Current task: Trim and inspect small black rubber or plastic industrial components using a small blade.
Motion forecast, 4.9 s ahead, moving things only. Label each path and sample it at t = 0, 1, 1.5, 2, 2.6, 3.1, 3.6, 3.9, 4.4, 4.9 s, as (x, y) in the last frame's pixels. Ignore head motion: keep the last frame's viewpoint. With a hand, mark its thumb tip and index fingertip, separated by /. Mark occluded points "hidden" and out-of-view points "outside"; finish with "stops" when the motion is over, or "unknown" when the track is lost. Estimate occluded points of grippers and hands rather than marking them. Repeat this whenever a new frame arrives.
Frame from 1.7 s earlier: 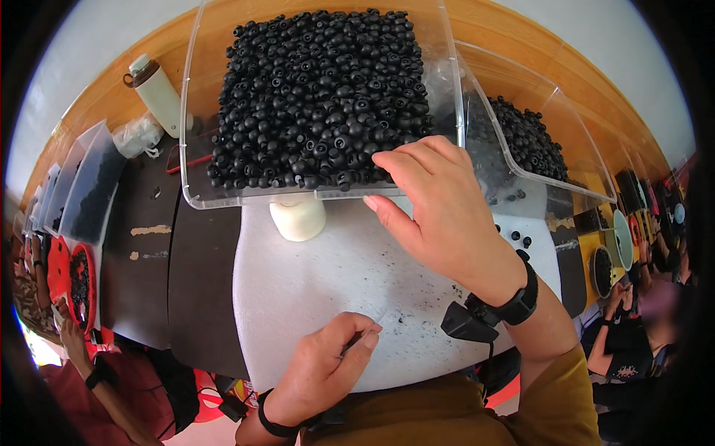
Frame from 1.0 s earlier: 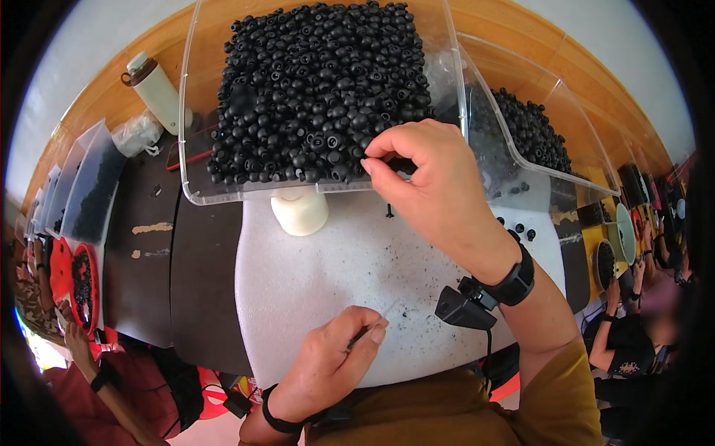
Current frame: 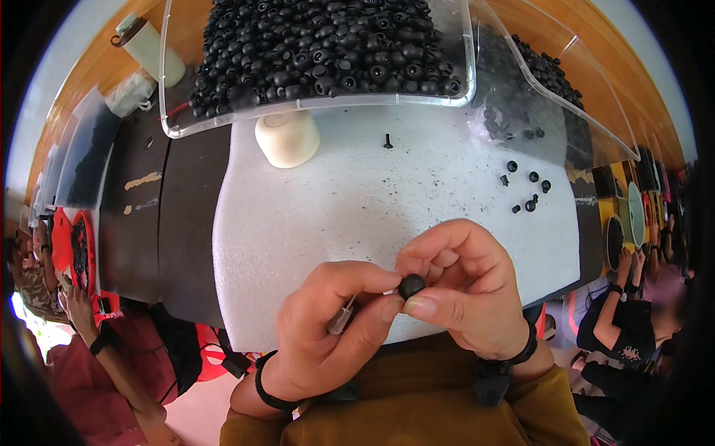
small steel knife: (341, 317) (333, 290) (383, 330) (385, 282) (368, 298) (361, 270) (362, 265) (369, 267) (368, 264) (339, 283)
small round black component: (411, 287) (407, 296) (420, 298) (421, 358) (443, 295) (563, 168) hidden hidden hidden hidden
small round black component: hidden hidden hidden hidden hidden hidden hidden hidden (347, 62) (402, 201)
left hand: (388, 300)/(386, 279) (383, 295)/(384, 292) (380, 308)/(385, 284) (373, 288)/(375, 261) (408, 294)/(405, 287) (392, 274)/(400, 282) (394, 272)/(397, 279) (400, 271)/(402, 278) (399, 269)/(400, 279) (380, 274)/(377, 271)
right hand: (419, 304)/(412, 259) (414, 313)/(408, 278) (425, 324)/(427, 286) (424, 362)/(428, 331) (440, 316)/(448, 281) (550, 190)/(563, 151) (354, 91)/(353, 56) (353, 93)/(355, 74) (354, 66)/(364, 62) (420, 209)/(412, 182)

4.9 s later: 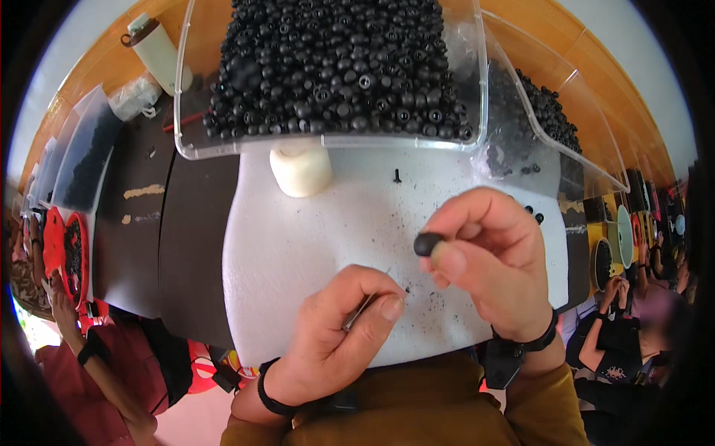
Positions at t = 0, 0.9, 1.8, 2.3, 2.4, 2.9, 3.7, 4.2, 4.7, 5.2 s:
small steel knife: (357, 312) (407, 338) (371, 318) (381, 306) (377, 303) (369, 302) (364, 295) (363, 299) (334, 305) (350, 321)
small round black component: (428, 244) (425, 318) (446, 328) (433, 321) (433, 319) hidden hidden hidden hidden hidden
small round black component: hidden hidden hidden hidden hidden hidden hidden (345, 106) (427, 267) (417, 316)
left hand: (396, 304)/(393, 301) (404, 319)/(405, 303) (412, 322)/(411, 323) (419, 314)/(417, 319) (413, 307)/(417, 316) (397, 307)/(405, 316) (393, 300)/(400, 309) (394, 302)/(399, 310) (373, 298)/(375, 283) (402, 325)/(398, 309)
right hand: (444, 253)/(437, 227) (429, 341)/(435, 309) (446, 343)/(453, 317) (432, 338)/(437, 312) (437, 334)/(442, 308) (585, 116)/(604, 92) (358, 126)/(364, 111) (358, 113)/(363, 106) (439, 276)/(431, 249) (425, 331)/(420, 301)

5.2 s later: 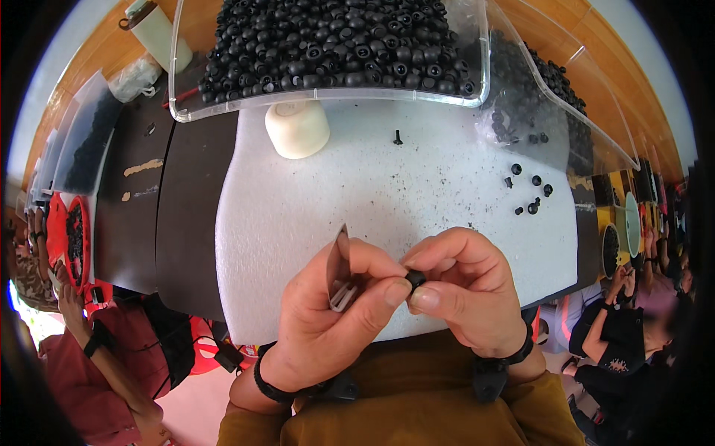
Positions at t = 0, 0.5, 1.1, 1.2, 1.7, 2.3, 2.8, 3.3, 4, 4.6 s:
small steel knife: (340, 284) (389, 329) (402, 330) (401, 331) (370, 288) (388, 304) (358, 295) (361, 293) (339, 290) (317, 289)
small round black component: (414, 280) (431, 298) (432, 308) (431, 308) (461, 305) (437, 307) hidden hidden hidden hidden
left hand: (397, 290)/(393, 272) (391, 312)/(397, 293) (396, 318)/(403, 288) (395, 317)/(402, 287) (378, 279)/(384, 266) (424, 314)/(415, 314) (389, 305)/(387, 310) (393, 304)/(393, 307) (369, 298)/(371, 301) (347, 288)/(344, 295)
right hand: (424, 298)/(417, 263) (433, 322)/(442, 284) (437, 332)/(440, 302) (436, 333)/(436, 301) (457, 326)/(469, 289) (442, 322)/(447, 298) (609, 139)/(626, 102) (490, 417)/(475, 418) (465, 418)/(450, 418) (460, 416)/(445, 419)

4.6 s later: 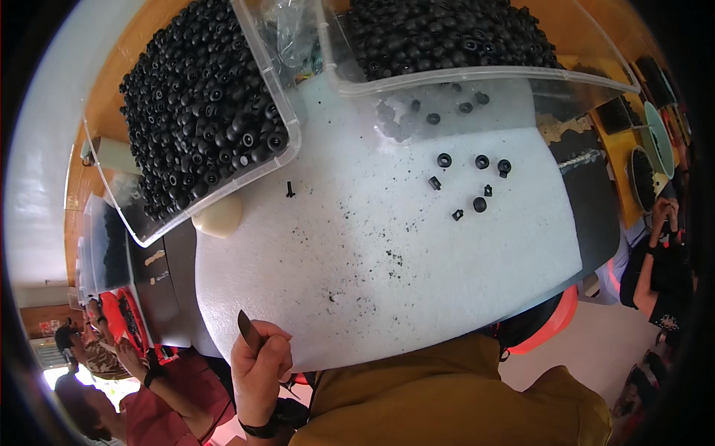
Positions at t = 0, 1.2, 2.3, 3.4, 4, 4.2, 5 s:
small steel knife: (254, 340) (272, 324) (299, 327) (290, 318) (252, 346) (254, 346) (292, 337)
small round black component: hidden hidden hidden hidden (218, 146) (252, 295) (313, 327)
left hand: (277, 336)/(282, 339) (296, 323)/(303, 325) (322, 331)/(327, 332) (310, 324)/(321, 328) (272, 358)/(282, 358) (273, 349)/(276, 338) (304, 336)/(301, 325)
right hand: (493, 403)/(481, 406) (468, 337)/(456, 340) (496, 338)/(487, 343) (244, 152)/(229, 139) (235, 157)/(229, 146) (269, 317)/(248, 283) (323, 342)/(291, 310)

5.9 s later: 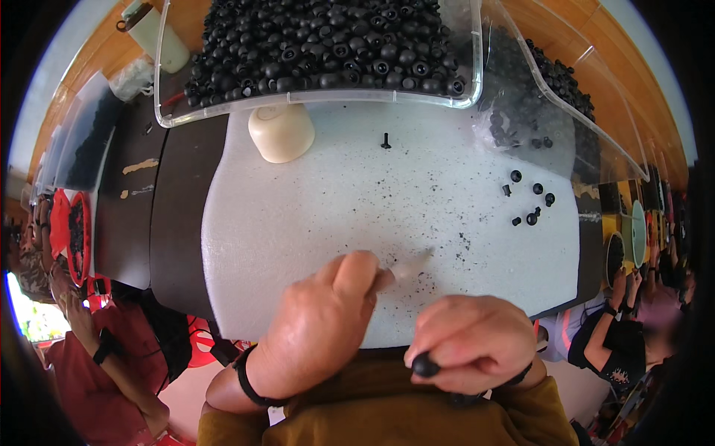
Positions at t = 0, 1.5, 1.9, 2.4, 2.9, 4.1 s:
small steel knife: (384, 279) (354, 289) (356, 290) (326, 311) (334, 296) (394, 338)
small round black component: hidden hidden hidden (421, 271) (397, 305) (421, 319)
left hand: (368, 292)/(370, 278) (376, 300)/(384, 314) (380, 302)/(386, 318) (368, 307)/(370, 295) (370, 302)/(376, 299) (390, 332)/(396, 303)
right hand: (418, 373)/(423, 363) (396, 73)/(396, 45) (387, 70)/(392, 60) (425, 297)/(423, 255) (401, 327)/(394, 291) (417, 347)/(431, 309)

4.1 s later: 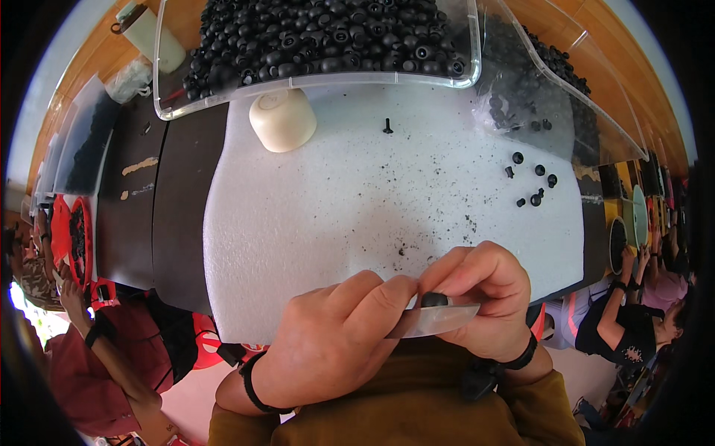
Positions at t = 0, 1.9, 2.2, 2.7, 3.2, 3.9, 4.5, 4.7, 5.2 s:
small steel knife: (407, 323) (355, 270) (354, 272) (361, 271) (334, 257) (356, 267) (379, 297) (386, 304) (403, 311)
small round black component: hidden hidden hidden (413, 51) (412, 240) (404, 276) (410, 287) (401, 284) (422, 287)
left hand: (401, 318)/(407, 287) (380, 281)/(391, 297) (377, 284)/(390, 298) (382, 283)/(394, 298) (373, 259)/(378, 263) (372, 268)/(392, 278) (389, 298)/(391, 289) (388, 307)/(392, 288) (397, 301)/(393, 289)
right hand: (431, 331)/(445, 290) (573, 67)/(586, 33) (431, 63)/(433, 52) (427, 56)/(429, 53) (429, 250)/(432, 232) (407, 297)/(400, 257) (409, 303)/(417, 272) (407, 306)/(416, 273) (425, 310)/(432, 275)

